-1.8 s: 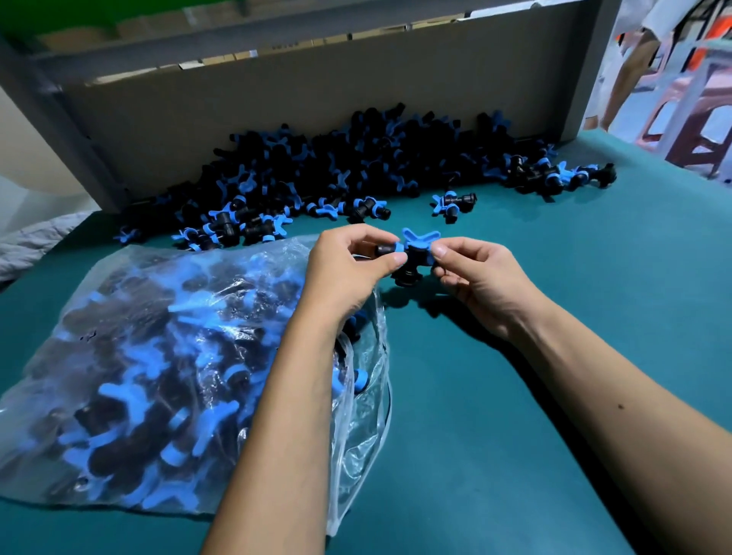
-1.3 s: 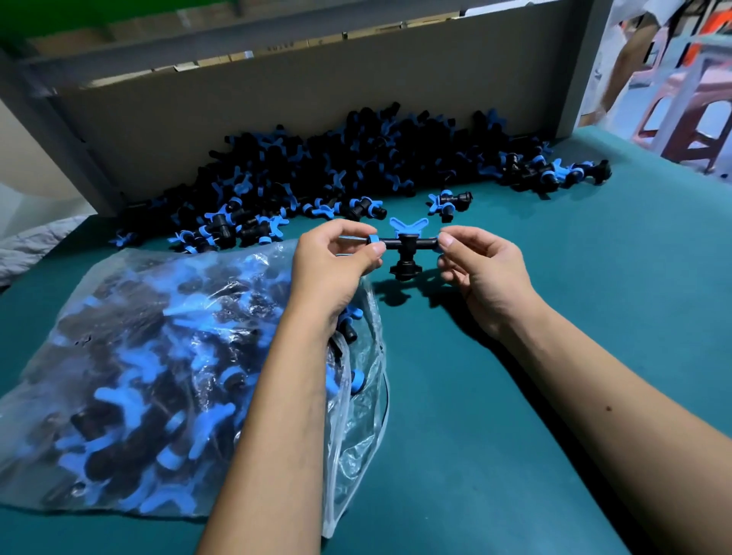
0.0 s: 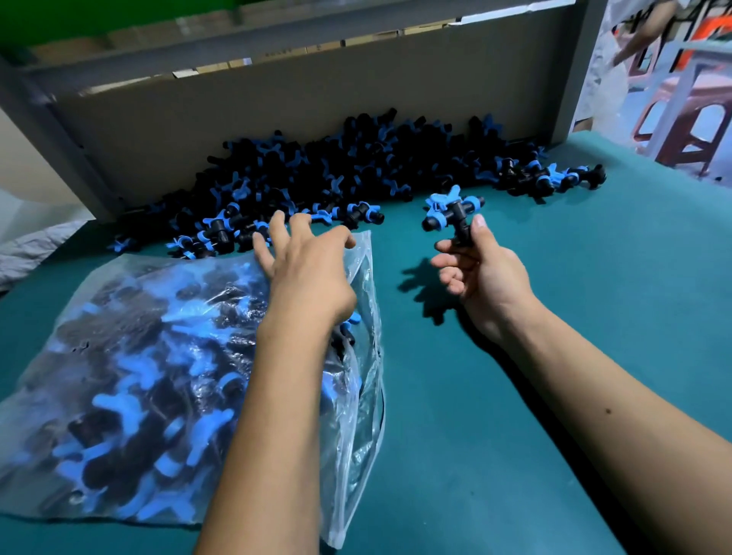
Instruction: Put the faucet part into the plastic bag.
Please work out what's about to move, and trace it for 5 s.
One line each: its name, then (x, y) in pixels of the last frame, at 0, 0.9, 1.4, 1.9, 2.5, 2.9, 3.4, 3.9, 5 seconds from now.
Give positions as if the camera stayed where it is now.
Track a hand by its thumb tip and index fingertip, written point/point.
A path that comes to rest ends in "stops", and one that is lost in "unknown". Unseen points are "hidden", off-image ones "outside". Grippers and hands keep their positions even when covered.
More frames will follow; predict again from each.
clear plastic zip bag of faucet parts: (192, 383) (186, 387) (165, 379) (177, 377) (190, 380) stops
black and blue faucet valve: (456, 217) (391, 270) hidden hidden hidden hidden hidden hidden hidden
black and blue faucet valve: (469, 205) (469, 205) (469, 205) (469, 205) (440, 209) (403, 239) (399, 256) (395, 264) (427, 229)
left hand: (330, 298)/(351, 240) (308, 271)/(351, 214) (299, 229)/(333, 155) (299, 230)/(333, 171) (366, 261)/(387, 242) (378, 257)/(367, 231) (382, 265)/(372, 253) (389, 271)/(380, 259) (347, 296)/(358, 232)
right hand: (475, 218)/(439, 249) (412, 267)/(404, 256) unknown

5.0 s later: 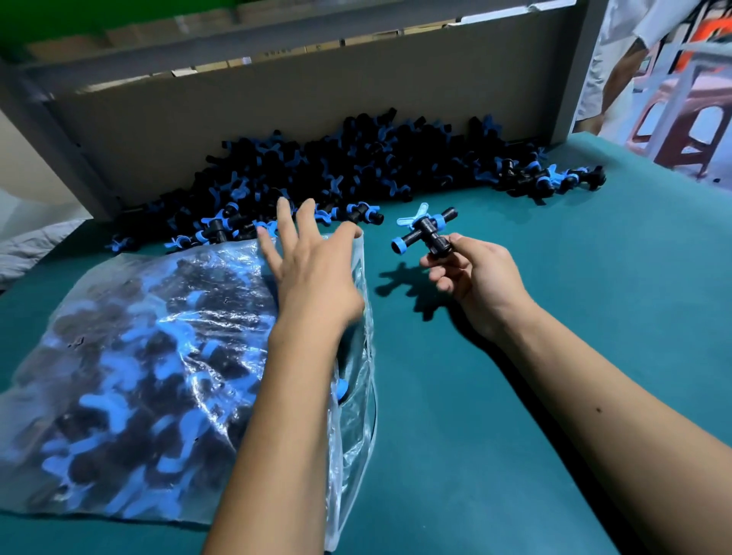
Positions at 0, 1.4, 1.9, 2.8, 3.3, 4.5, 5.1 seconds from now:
black and blue faucet valve: (363, 213) (363, 213) (360, 213) (391, 238) (403, 253) (395, 227) (436, 225)
left hand: (346, 296)/(357, 232) (320, 270)/(348, 246) (335, 271)/(352, 257) (334, 233)/(338, 225) (394, 256)/(385, 242) (386, 226)/(374, 244) (309, 276)/(347, 225)
right hand: (447, 240)/(433, 251) (372, 231)/(354, 230) (372, 237)/(377, 235) (416, 235)/(417, 237) (421, 255)/(423, 248) (396, 261)/(419, 257) (455, 237)/(441, 249)

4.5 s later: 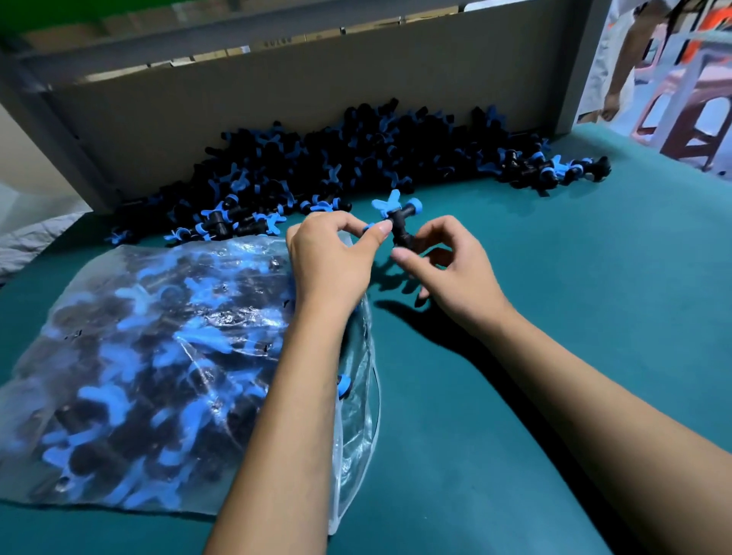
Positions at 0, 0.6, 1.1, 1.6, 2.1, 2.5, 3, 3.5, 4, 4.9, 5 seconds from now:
clear plastic zip bag of faucet parts: (189, 375) (186, 374) (171, 372) (166, 378) (179, 377) (178, 376) (182, 376) (189, 376) stops
black and blue faucet valve: (397, 217) (439, 216) (343, 284) hidden hidden hidden hidden hidden hidden hidden hidden
black and blue faucet valve: (325, 205) (325, 205) (325, 205) (325, 205) (325, 205) (332, 214) (411, 241) (398, 255) (401, 247) (404, 230) (412, 228)
left hand: (387, 216)/(375, 234) (310, 267)/(347, 216) (300, 225)/(347, 169) (313, 237)/(352, 200) (312, 267)/(336, 254) (315, 263)/(338, 249) (363, 243)/(361, 222) (384, 254)/(380, 249) (375, 249)/(375, 245) (390, 239)/(383, 243) (396, 263)/(385, 243)
right hand: (398, 252)/(421, 248) (457, 228)/(443, 240) (345, 305)/(340, 275) (303, 298)/(294, 296) (349, 230)/(337, 207) (351, 233)/(344, 224) (439, 244)/(429, 245) (411, 257)/(408, 250) (430, 237)/(431, 237) (403, 259)/(415, 248) (415, 248)/(416, 245)

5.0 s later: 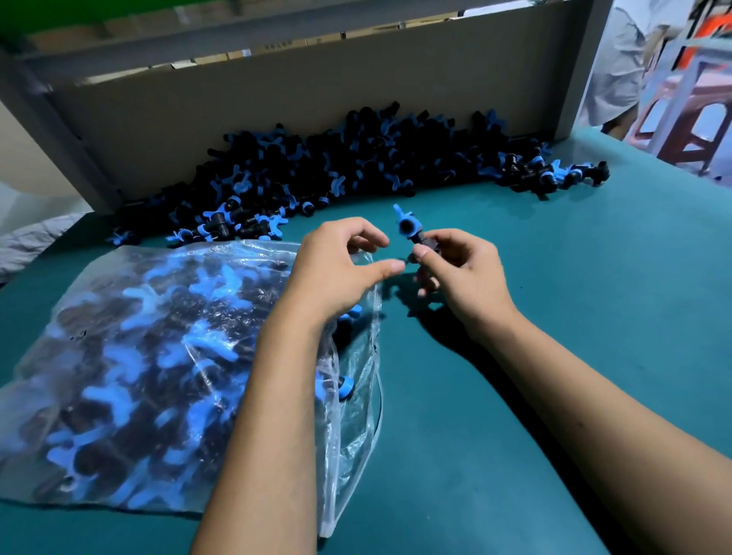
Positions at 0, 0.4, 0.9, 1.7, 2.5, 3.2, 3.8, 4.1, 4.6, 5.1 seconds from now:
black and blue faucet valve: (414, 231) (431, 220) (346, 279) hidden hidden hidden hidden hidden hidden hidden
black and blue faucet valve: hidden hidden hidden hidden (456, 188) (408, 260) (404, 256) (411, 240) (414, 246) (397, 236)
bunch of black and blue faucet valves: (556, 174) (556, 174) (556, 174) (556, 174) (426, 190) (394, 205) stops
left hand: (398, 265)/(387, 245) (301, 267)/(355, 220) (321, 234)/(368, 188) (442, 254)/(467, 238) (452, 234)/(470, 221) (389, 245)/(373, 237) (391, 254)/(387, 248) (383, 241)/(375, 236) (392, 254)/(383, 249) (394, 229)/(383, 240)
right hand: (417, 251)/(418, 248) (459, 226)/(429, 240) (341, 296)/(337, 272) (469, 217)/(474, 209) (440, 206)/(457, 173) (413, 274)/(387, 226) (410, 255)/(419, 248) (442, 226)/(442, 229) (440, 230)/(443, 230) (406, 257)/(413, 241)

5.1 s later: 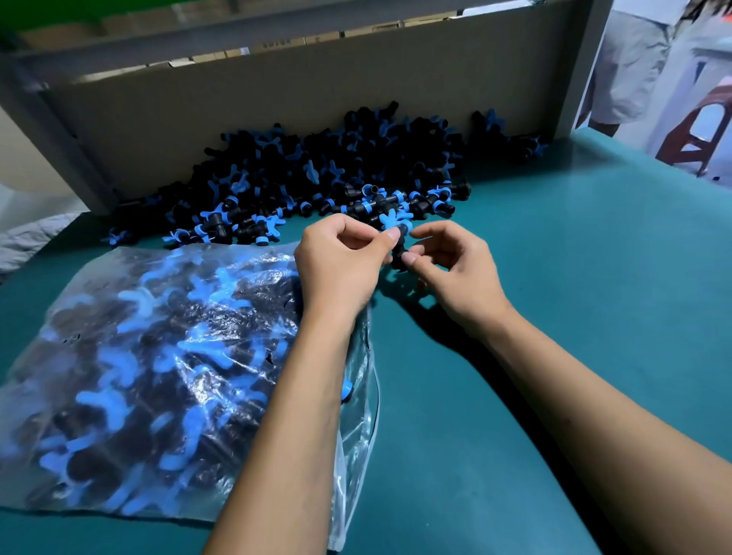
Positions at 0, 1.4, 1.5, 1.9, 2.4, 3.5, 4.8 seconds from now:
black and blue faucet valve: hidden hidden hidden hidden hidden (430, 221) (401, 242)
bunch of black and blue faucet valves: (392, 205) (392, 205) (392, 205) (392, 205) (399, 201) (480, 196) (480, 196)
left hand: (393, 231)/(381, 242) (315, 244)/(370, 188) (319, 247)/(373, 198) (326, 271)/(362, 245) (337, 267)/(363, 253) (366, 249)/(376, 233) (371, 239)/(367, 231)
right hand: (405, 258)/(412, 242) (313, 282)/(314, 294) (305, 286)/(299, 284) (379, 244)/(367, 237) (407, 233)/(369, 193) (431, 240)/(443, 231) (432, 240)/(427, 236)

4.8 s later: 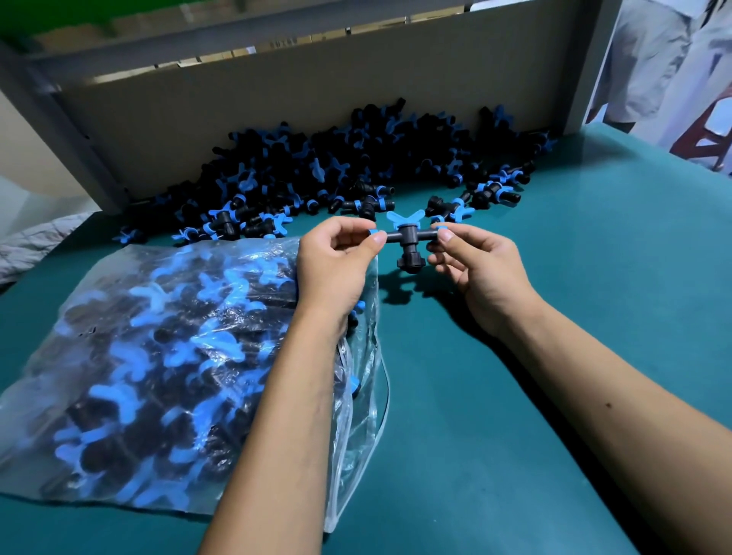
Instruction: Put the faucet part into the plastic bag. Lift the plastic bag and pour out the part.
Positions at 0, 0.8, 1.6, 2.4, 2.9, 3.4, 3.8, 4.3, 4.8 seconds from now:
clear plastic zip bag of faucet parts: (197, 372) (197, 372) (196, 374) (185, 373) (178, 374) (188, 373) (260, 328) (371, 159) (415, 257)
black and blue faucet valve: (408, 238) (402, 233) (431, 221) (352, 267) hidden hidden hidden hidden hidden
left hand: (378, 235)/(374, 228) (385, 238)/(373, 241) (376, 272)/(377, 246) (320, 237)/(366, 175) (327, 229)/(372, 177) (329, 312)/(304, 254) (311, 393)/(297, 376) (157, 53)/(148, 45) outside
right hand: (439, 236)/(434, 233) (434, 234)/(440, 237) (451, 215)/(434, 243) (343, 279)/(336, 267) unknown

